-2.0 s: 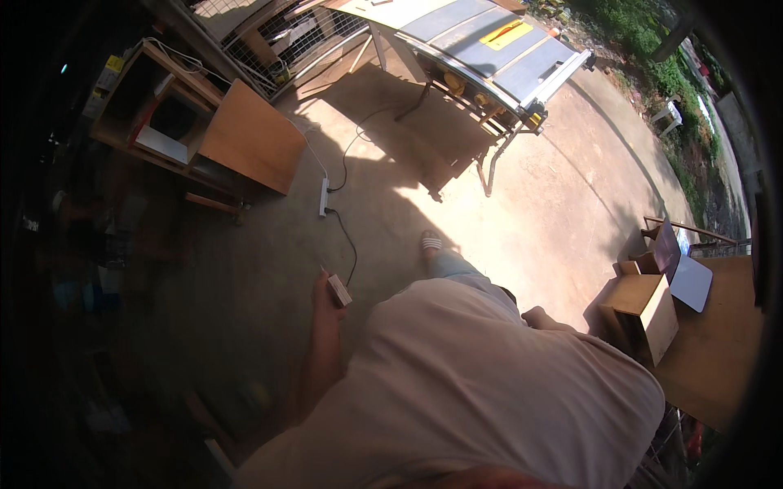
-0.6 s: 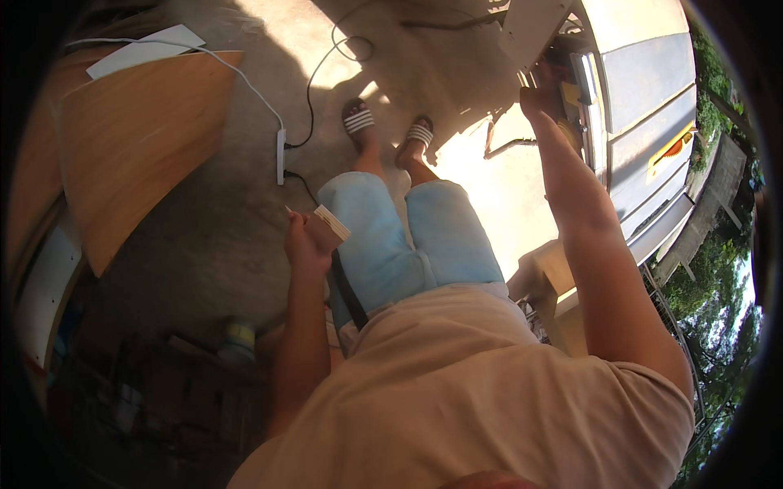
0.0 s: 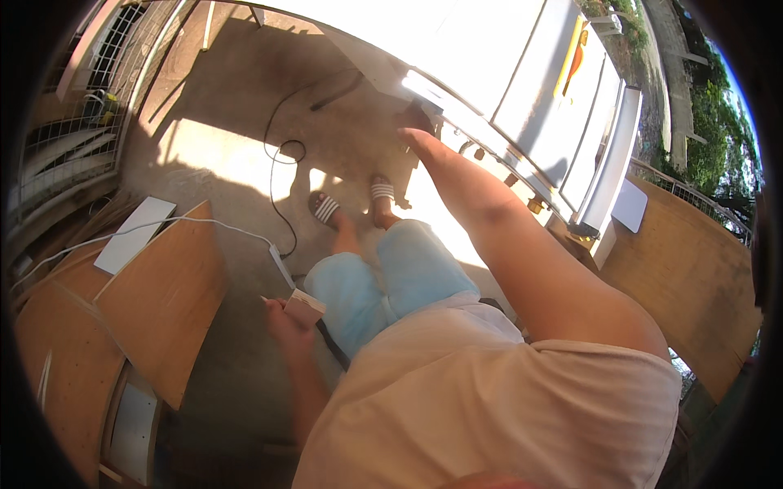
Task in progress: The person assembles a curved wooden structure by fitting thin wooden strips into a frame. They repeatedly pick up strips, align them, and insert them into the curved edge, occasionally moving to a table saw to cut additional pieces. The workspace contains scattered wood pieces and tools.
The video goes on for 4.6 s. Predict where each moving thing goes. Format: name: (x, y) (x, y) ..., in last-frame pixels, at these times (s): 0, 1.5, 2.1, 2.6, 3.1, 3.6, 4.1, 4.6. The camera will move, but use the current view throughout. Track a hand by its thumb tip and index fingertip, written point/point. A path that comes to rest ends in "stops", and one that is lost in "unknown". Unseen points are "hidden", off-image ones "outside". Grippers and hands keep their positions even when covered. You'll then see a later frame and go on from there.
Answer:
small wooden block: (303, 309) (550, 117) (541, 109) (546, 104) stops
short yellow pencil: (266, 300) (453, 49) (455, 51) (455, 50) (454, 52) (453, 52) (478, 56) (460, 44)
left hand: (269, 299)/(283, 302) (434, 53)/(428, 42) (435, 55)/(429, 41) (436, 55)/(431, 41) (435, 56)/(428, 43) (436, 55)/(428, 43) (467, 76)/(466, 69) (453, 73)/(451, 62)
right hand: (392, 129)/(400, 123) (546, 139)/(572, 114) (547, 124)/(560, 111) (544, 119)/(564, 101) (543, 120)/(568, 105) (554, 111)/(560, 92) stops

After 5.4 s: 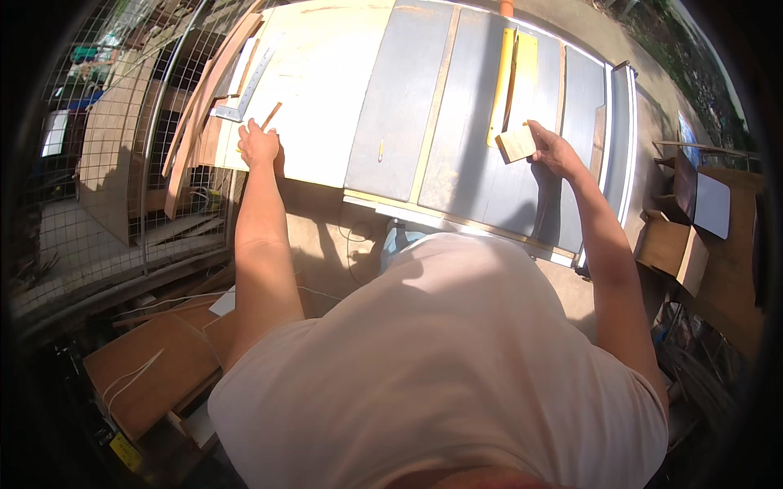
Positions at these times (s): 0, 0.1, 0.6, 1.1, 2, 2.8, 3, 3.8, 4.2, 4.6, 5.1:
small wooden block: (515, 144) (510, 141) (507, 141) (493, 155) (488, 134) (489, 127) (488, 126) (489, 125) (490, 124) stops
left hand: (273, 129)/(254, 120) (266, 130)/(248, 121) (361, 145)/(352, 138) (485, 175)/(471, 163) (473, 148)/(479, 115) (466, 117)/(469, 110) (466, 116)/(469, 109) (470, 115)/(468, 108) (470, 114)/(468, 107) (470, 112)/(466, 105) (472, 110)/(467, 101)
right hand: (536, 157)/(528, 122) (533, 154)/(526, 121) (526, 147)/(523, 119) (484, 179)/(511, 179) (460, 175)/(473, 150) (460, 135)/(464, 135) (460, 135)/(463, 134) (462, 134)/(465, 133) (463, 134)/(466, 133) (463, 131)/(467, 129) (463, 126)/(466, 126)

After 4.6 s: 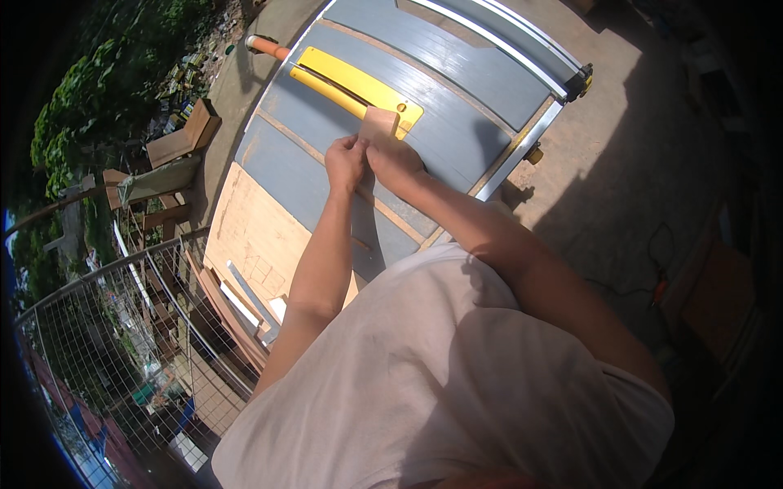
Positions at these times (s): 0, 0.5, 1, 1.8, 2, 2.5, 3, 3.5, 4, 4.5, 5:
small wooden block: (378, 125) (377, 123) (376, 122) (373, 120) (372, 120) (371, 118) (367, 116) (365, 113) (361, 110) (359, 107) (346, 107)
left hand: (364, 140)/(357, 139) (362, 137)/(354, 136) (362, 136)/(354, 137) (360, 132)/(354, 132) (359, 132)/(353, 132) (356, 130)/(350, 131) (353, 129)/(348, 129) (351, 126)/(346, 127) (347, 122)/(344, 124) (345, 120)/(341, 122) (339, 122)/(337, 127)
right hand: (377, 158)/(376, 154) (373, 156)/(374, 152) (370, 152)/(372, 148) (364, 144)/(370, 137) (362, 146)/(367, 139) (360, 143)/(363, 139) (356, 139)/(361, 137) (353, 136)/(359, 136) (350, 134)/(355, 129) (348, 132)/(352, 127) (339, 126)/(349, 126)

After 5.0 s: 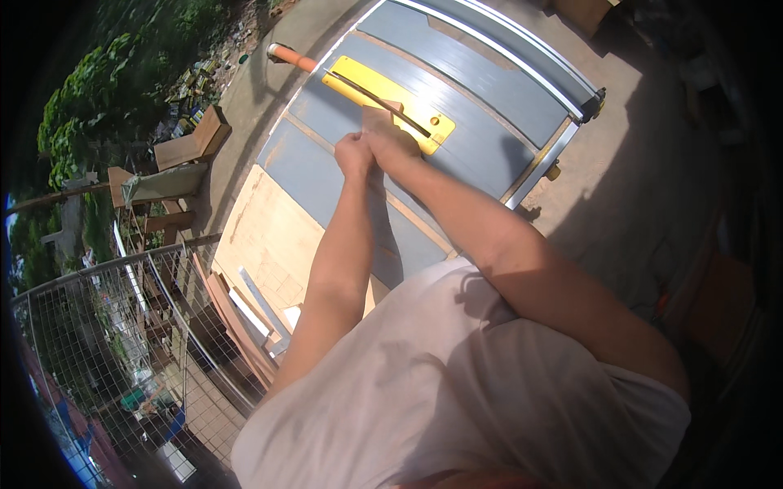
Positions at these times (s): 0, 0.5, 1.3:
small wooden block: (377, 117) (443, 175) (421, 55)
left hand: (368, 132)/(364, 138) (456, 201)/(460, 202) (436, 264)/(433, 258)
right hand: (371, 135)/(379, 137) (457, 199)/(456, 189) (434, 67)/(434, 59)

